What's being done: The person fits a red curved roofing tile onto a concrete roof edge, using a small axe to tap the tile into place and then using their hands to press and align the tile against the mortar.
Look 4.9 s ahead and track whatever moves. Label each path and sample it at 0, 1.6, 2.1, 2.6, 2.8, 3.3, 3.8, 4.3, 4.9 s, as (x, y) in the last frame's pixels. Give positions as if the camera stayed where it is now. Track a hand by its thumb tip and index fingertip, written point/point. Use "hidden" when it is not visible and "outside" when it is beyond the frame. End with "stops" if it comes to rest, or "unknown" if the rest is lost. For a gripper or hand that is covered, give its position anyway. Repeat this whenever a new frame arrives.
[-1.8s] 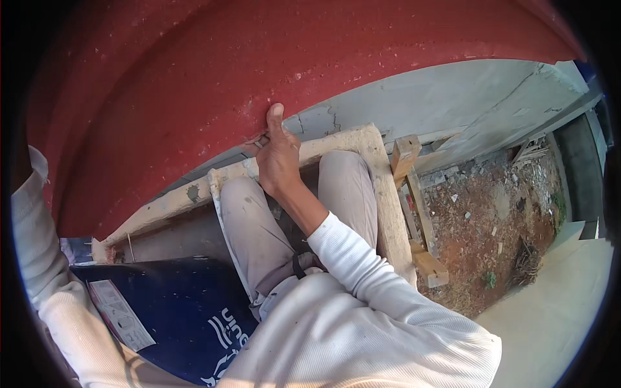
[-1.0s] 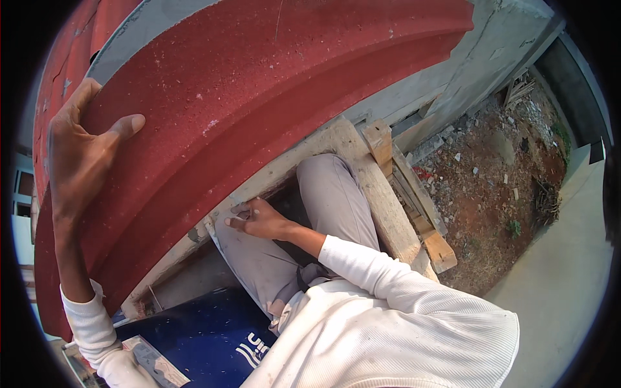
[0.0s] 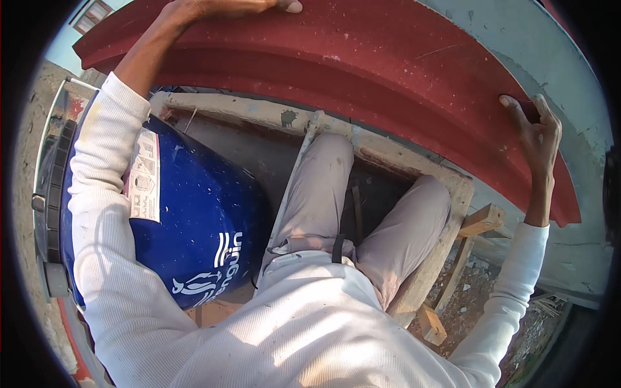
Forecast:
red curved roofing tile: (374, 63) (347, 57) (424, 54) (364, 68) (328, 58) (318, 62) (301, 66) (299, 60) (293, 59)
left hand: (296, 4)/outside (302, 81)/(335, 89) (260, 72)/(258, 72) (241, 87)/(240, 86) (239, 95)/(236, 97) (242, 96)/(235, 105) (246, 95)/(243, 102) (245, 99)/(245, 107) (248, 101)/(250, 112)
right hand: (507, 98)/(521, 96) outside unknown

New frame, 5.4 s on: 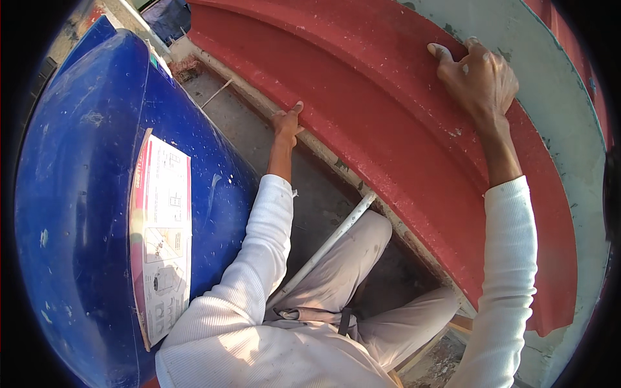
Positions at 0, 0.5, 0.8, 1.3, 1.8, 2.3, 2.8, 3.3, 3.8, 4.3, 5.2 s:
red curved roofing tile: (393, 102) (381, 114) (496, 170) (491, 201) (476, 204) (429, 152) (439, 157) (439, 148) (425, 138) (431, 133) (454, 185)
left hand: (303, 101)/(292, 109) (296, 100)/(281, 108) (384, 94)/(355, 63) (389, 26)/outside (382, 21)/(386, 7) (436, 18)/(384, 12) outside/(370, 0) outside outside outside (384, 79)/(332, 59)
right hand: (441, 47)/(469, 58) (436, 54)/(461, 66) (435, 57)/(451, 64) (428, 54)/(441, 57) (572, 219)/(584, 229) (519, 320)/(522, 315) unknown

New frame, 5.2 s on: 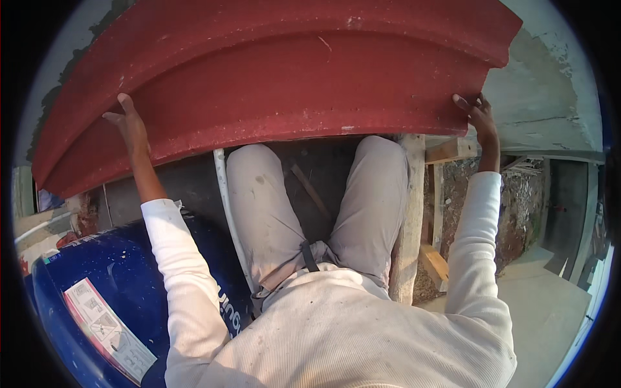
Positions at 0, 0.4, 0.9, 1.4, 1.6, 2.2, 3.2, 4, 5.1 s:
red curved roofing tile: (267, 58) (262, 48) (306, 33) (293, 35) (298, 38) (250, 76) (259, 69) (221, 63) (224, 62)
left hand: (122, 87)/(106, 114) (138, 79)/(116, 103) (135, 85)/(112, 111) (131, 88)/(110, 115) (140, 82)/(118, 107) (136, 82)/(114, 107) (200, 136)/(194, 145) (219, 132)/(195, 132) (254, 131)/(247, 134)
right hand: (460, 91)/(477, 89) (445, 90)/(459, 86) (432, 108)/(440, 106) (428, 110)/(437, 106) (436, 113)/(446, 112) (441, 112)/(441, 111) (443, 111)/(444, 113) (439, 108)/(439, 109) outside/(136, 308)

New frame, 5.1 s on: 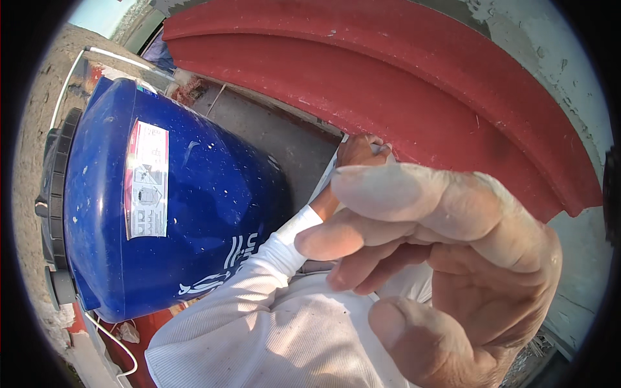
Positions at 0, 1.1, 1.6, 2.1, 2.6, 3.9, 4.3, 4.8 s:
red curved roofing tile: (393, 78) (393, 74) (422, 88) (412, 80) (463, 104) stops
wooden ladder: (461, 308) (461, 308) (461, 308) (461, 308) (461, 308) (435, 314) (438, 317) (461, 326)
left hand: (390, 146)/(380, 144) (336, 124)/(324, 120) (340, 120)/(342, 118) (348, 109)/(344, 108) (439, 179)/(442, 173) (443, 172)/(440, 167) (489, 325)/(494, 318) (491, 328)/(484, 328)
right hand: (386, 289)/(373, 165) (500, 96)/(516, 69) (507, 92)/(520, 71) (514, 100)/(530, 95) (474, 285)/(478, 283) (412, 336)/(429, 334) (431, 334)/(415, 337) (429, 337)/(411, 342)

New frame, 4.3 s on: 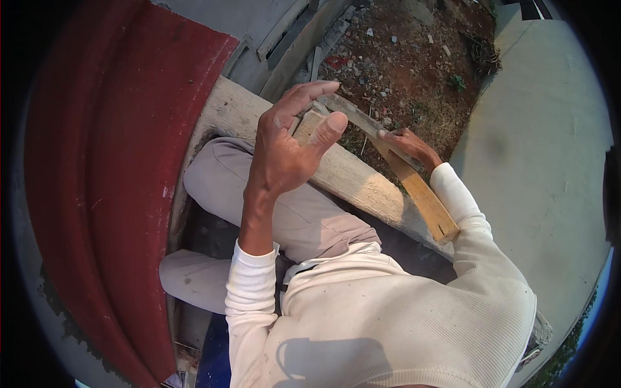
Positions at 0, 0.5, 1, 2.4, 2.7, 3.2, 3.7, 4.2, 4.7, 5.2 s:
red curved roofing tile: (97, 179) (97, 179) (97, 179) (97, 179) (97, 179) (114, 215) (120, 229) (119, 245) (115, 207) (105, 229)
wooden ladder: (359, 121) (358, 115) (366, 116) (368, 132) stops
left hand: (332, 113)/(326, 91) (334, 115)/(338, 120) (311, 100)/(318, 109) (279, 93)/(283, 84) (141, 234)/(143, 222) (162, 275)/(171, 276) (158, 276)/(166, 276) (163, 281)/(173, 282) (162, 281)/(172, 281) (90, 264)/(103, 297)
right hand: (380, 134)/(388, 145) (382, 141)/(392, 152) (375, 138)/(382, 142) (381, 133)/(393, 149) (387, 106)/(401, 101) (238, 34)/(248, 14) (223, 37)/(248, 30) (227, 41)/(246, 37) (162, 6)/outside unknown

